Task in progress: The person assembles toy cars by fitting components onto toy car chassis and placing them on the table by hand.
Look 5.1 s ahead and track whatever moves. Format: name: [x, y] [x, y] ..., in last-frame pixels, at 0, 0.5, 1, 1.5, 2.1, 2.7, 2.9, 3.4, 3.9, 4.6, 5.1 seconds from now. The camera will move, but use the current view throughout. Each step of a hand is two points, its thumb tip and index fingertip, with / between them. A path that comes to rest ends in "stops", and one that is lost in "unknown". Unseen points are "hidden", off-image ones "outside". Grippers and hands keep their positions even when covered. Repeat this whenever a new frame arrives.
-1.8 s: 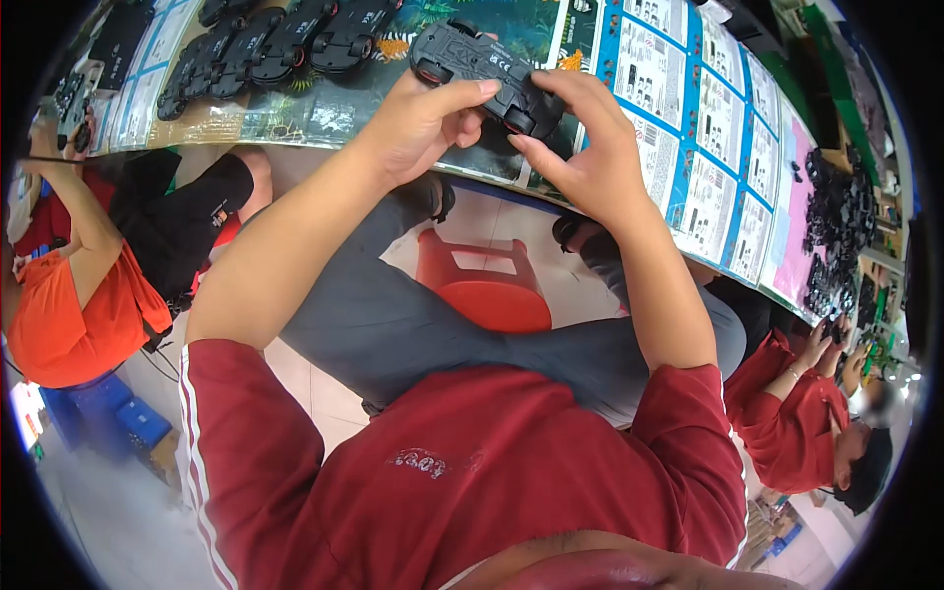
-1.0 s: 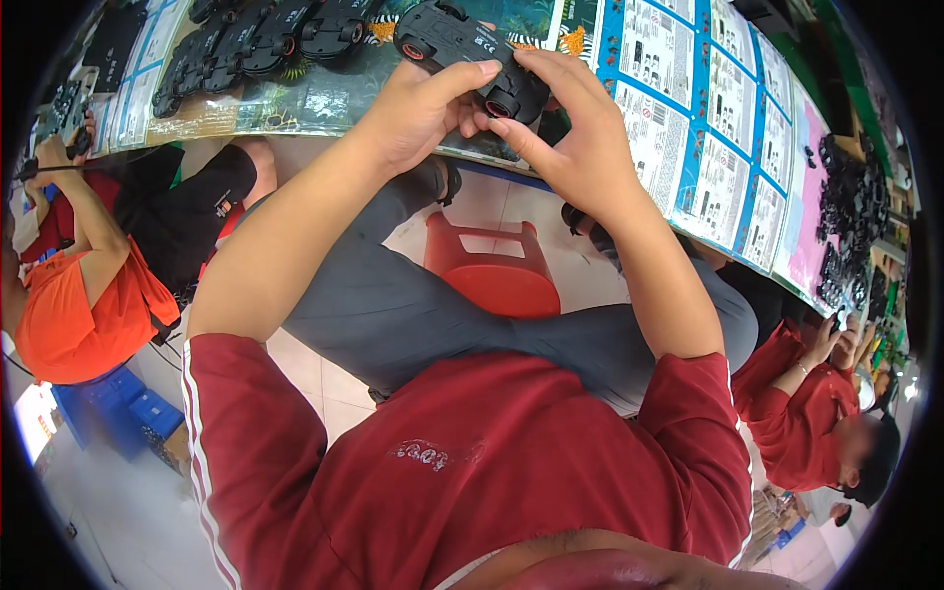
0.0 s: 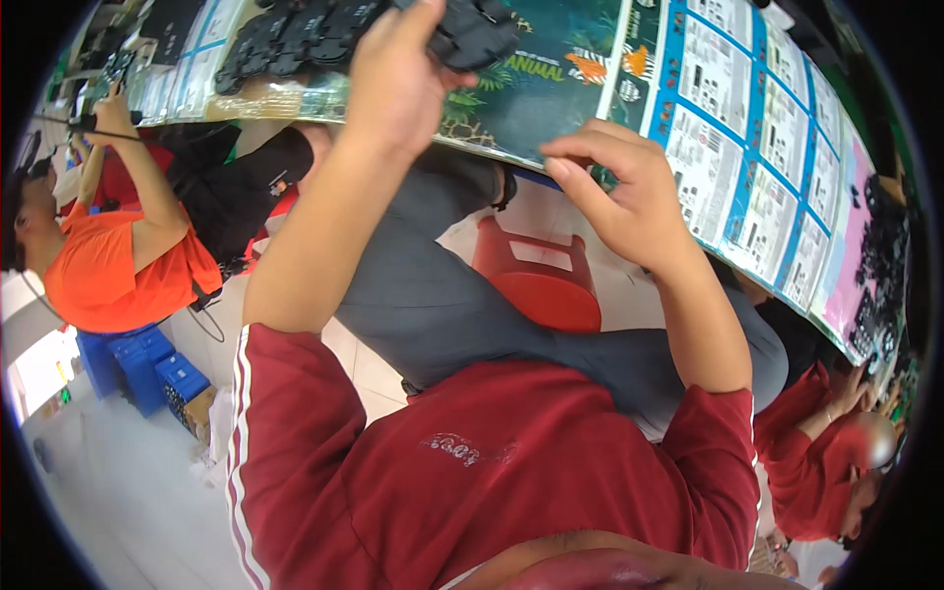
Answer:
black toy car: [465, 27] [176, 93] [208, 73] [215, 66] stops
black toy car chassis with wheels: hidden hidden hidden outside outside [696, 24] [693, 52] [676, 85] [685, 113] [694, 148] [695, 144]
left hand: [423, 1]/[452, 4] [169, 90]/[180, 91] [204, 72]/[217, 73] [204, 70]/[221, 66] [172, 97]/[194, 84] [270, 143]/[275, 139] [266, 125]/[278, 121] [477, 81]/[483, 79] [623, 147]/[622, 142] [636, 125]/[633, 139] [638, 124]/[632, 138]
right hand: [559, 155]/[560, 116] [596, 118]/[595, 104] [596, 105]/[596, 93] outside outside [688, 21]/[707, 10] [684, 51]/[705, 34] [651, 123]/[686, 80] [674, 166]/[696, 117] [686, 172]/[710, 120] [685, 172]/[710, 119]

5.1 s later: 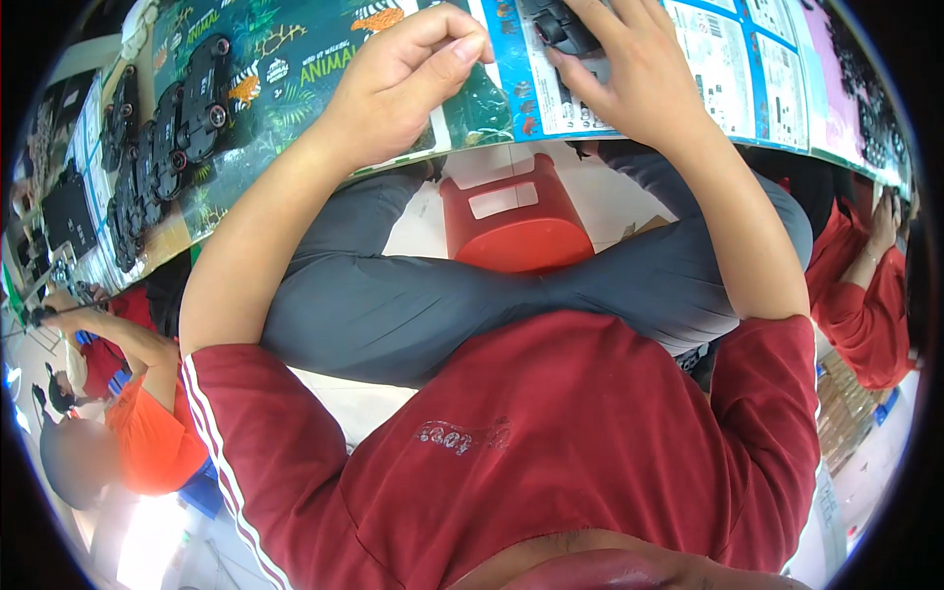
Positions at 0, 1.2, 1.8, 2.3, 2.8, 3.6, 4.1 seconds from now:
black toy car chassis with wheels: [563, 22] outside [822, 88] [806, 70] [443, 44] [137, 233] [98, 236]
black toy car body shell: hidden [855, 121] [817, 93] [804, 76] [428, 70] [140, 242] [102, 242]
left hand: [465, 48]/[475, 65] [446, 64]/[448, 78] [450, 64]/[450, 77] [480, 72]/[473, 74] [429, 34]/[481, 25] [125, 252]/[127, 214] [89, 244]/[92, 234]
right hand: [572, 60]/outside [718, 32]/outside [825, 108]/[837, 96] [800, 89]/[817, 76] [489, 131]/[490, 37] [603, 35]/[614, 35] [602, 36]/[616, 36]

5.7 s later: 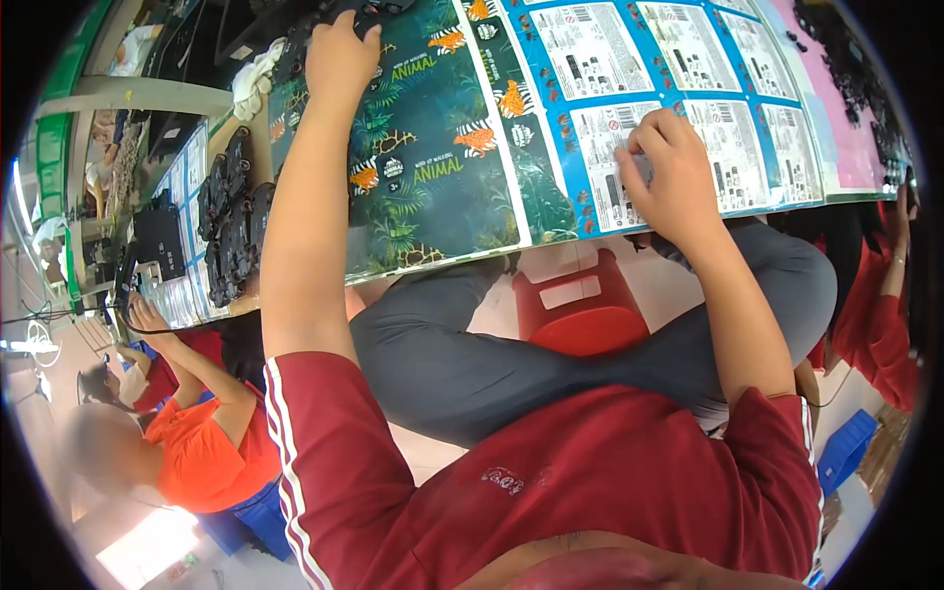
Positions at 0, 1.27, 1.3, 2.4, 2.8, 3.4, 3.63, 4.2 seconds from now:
black toy car chassis with wheels: [348, 18] [586, 127] [583, 124] [556, 123] [562, 125] [576, 119] [565, 113] [562, 121]
left hand: [381, 27]/[350, 12] [556, 117]/[563, 138] [555, 118]/[560, 138] [542, 153]/[497, 86] [542, 153]/[511, 92] [577, 176]/[528, 116] [529, 158]/[497, 124] [278, 111]/[249, 113]
right hand: [631, 154]/[639, 150] [623, 160]/[607, 105] [618, 158]/[602, 102] [592, 151]/[587, 100] [598, 152]/[590, 103] [581, 165]/[582, 111] [576, 164]/[590, 111] [583, 165]/[588, 119]

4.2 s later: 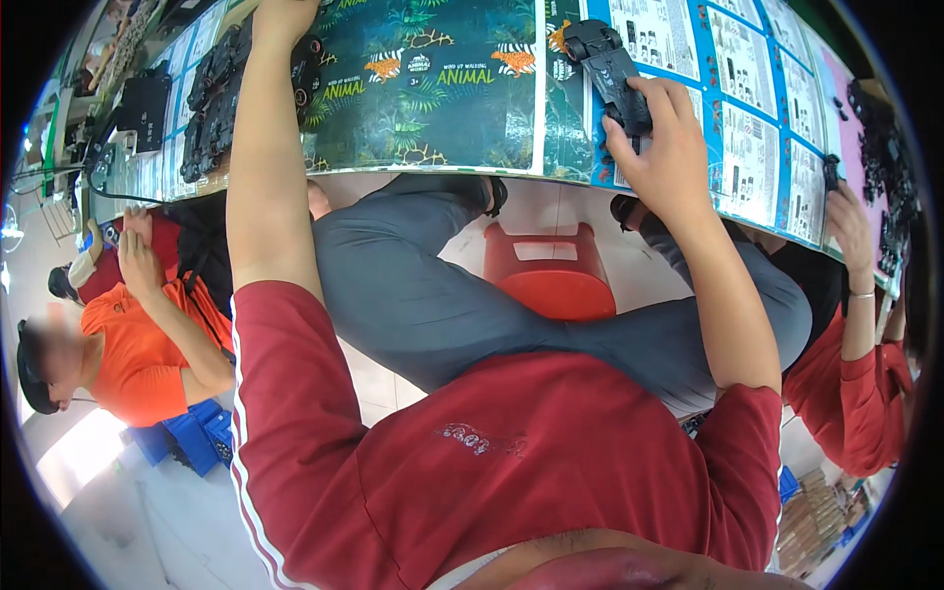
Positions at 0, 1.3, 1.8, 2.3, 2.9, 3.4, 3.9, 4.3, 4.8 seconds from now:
black toy car chassis with wheels: [609, 77] [609, 64] [522, 79] [523, 97] [521, 101] [507, 97] [537, 121] [550, 132] [547, 133]
black toy car body shell: hidden [415, 49] [469, 88] [503, 112] [504, 113] [497, 106] [534, 128] [543, 139] [540, 140]
left hand: outside [349, 35]/[423, 2] [470, 91]/[468, 44] [476, 101]/[511, 64] [488, 106]/[511, 65] [491, 106]/[502, 65] [519, 120]/[526, 83] [541, 138]/[546, 108] [544, 139]/[545, 105]
right hand: [616, 124]/[636, 84] [617, 126]/[638, 84] [531, 154]/[572, 95] [516, 174]/[558, 117] [515, 175]/[556, 125] [516, 183]/[540, 116] [540, 113]/[569, 23] [597, 126]/[609, 90] [590, 130]/[599, 71]

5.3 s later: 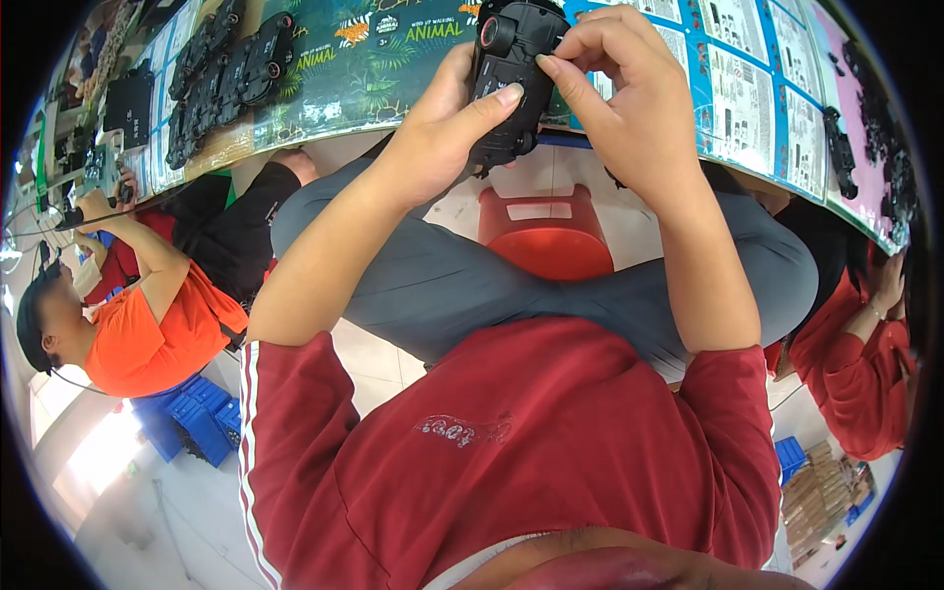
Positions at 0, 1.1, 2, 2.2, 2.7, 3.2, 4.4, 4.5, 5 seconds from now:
black toy car chassis with wheels: [515, 80] [535, 96] [509, 39] [500, 48] [495, 57] [489, 56] stops
black toy car body shell: [510, 88] [514, 69] [480, 64] [479, 61] [479, 67] [477, 68] [483, 68] stops
left hand: [512, 86]/[513, 50] [476, 56]/[531, 69] [454, 40]/[478, 23] [476, 62]/[481, 33] [495, 76]/[490, 40] [477, 64]/[487, 32] [456, 53]/[489, 28] [463, 54]/[496, 30] [492, 78]/[489, 30]
right hand: [562, 73]/[570, 41] [602, 80]/[657, 55] [514, 97]/[545, 35] [498, 114]/[535, 53] [499, 127]/[533, 58] [497, 131]/[529, 58] [516, 104]/[523, 45] [522, 98]/[534, 40] [521, 91]/[528, 40]

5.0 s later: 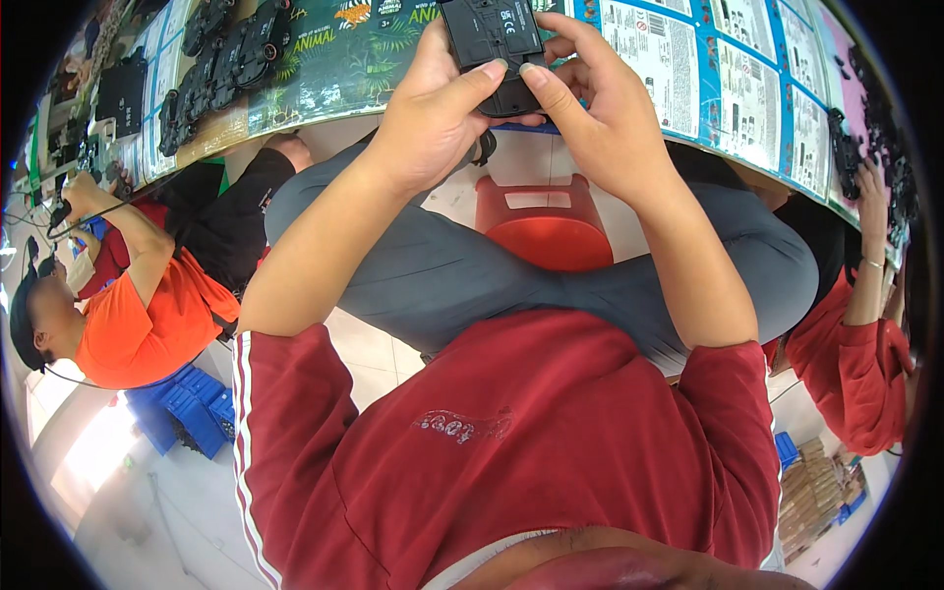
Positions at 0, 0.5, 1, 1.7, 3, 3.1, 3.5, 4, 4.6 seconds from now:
black toy car chassis with wheels: [496, 38] [480, 31] [476, 29] [476, 20] [149, 72] [228, 21] hidden hidden hidden
black toy car body shell: [494, 49] [478, 41] [474, 39] [476, 31] [150, 76] [228, 25] hidden hidden hidden
left hand: [499, 61]/[496, 13] [507, 82]/[485, 8] [499, 84]/[477, 11] [487, 83]/[462, 2] [225, 29]/[228, 28] [196, 44]/[199, 49] outside outside outside
right hand: [529, 76]/[537, 24] [526, 116]/[512, 45] [528, 101]/[521, 51] [577, 55]/[586, 5] [619, 57]/[624, 29] [604, 55]/[608, 25] [612, 51]/[614, 20] [637, 66]/[641, 45] [630, 66]/[633, 48]

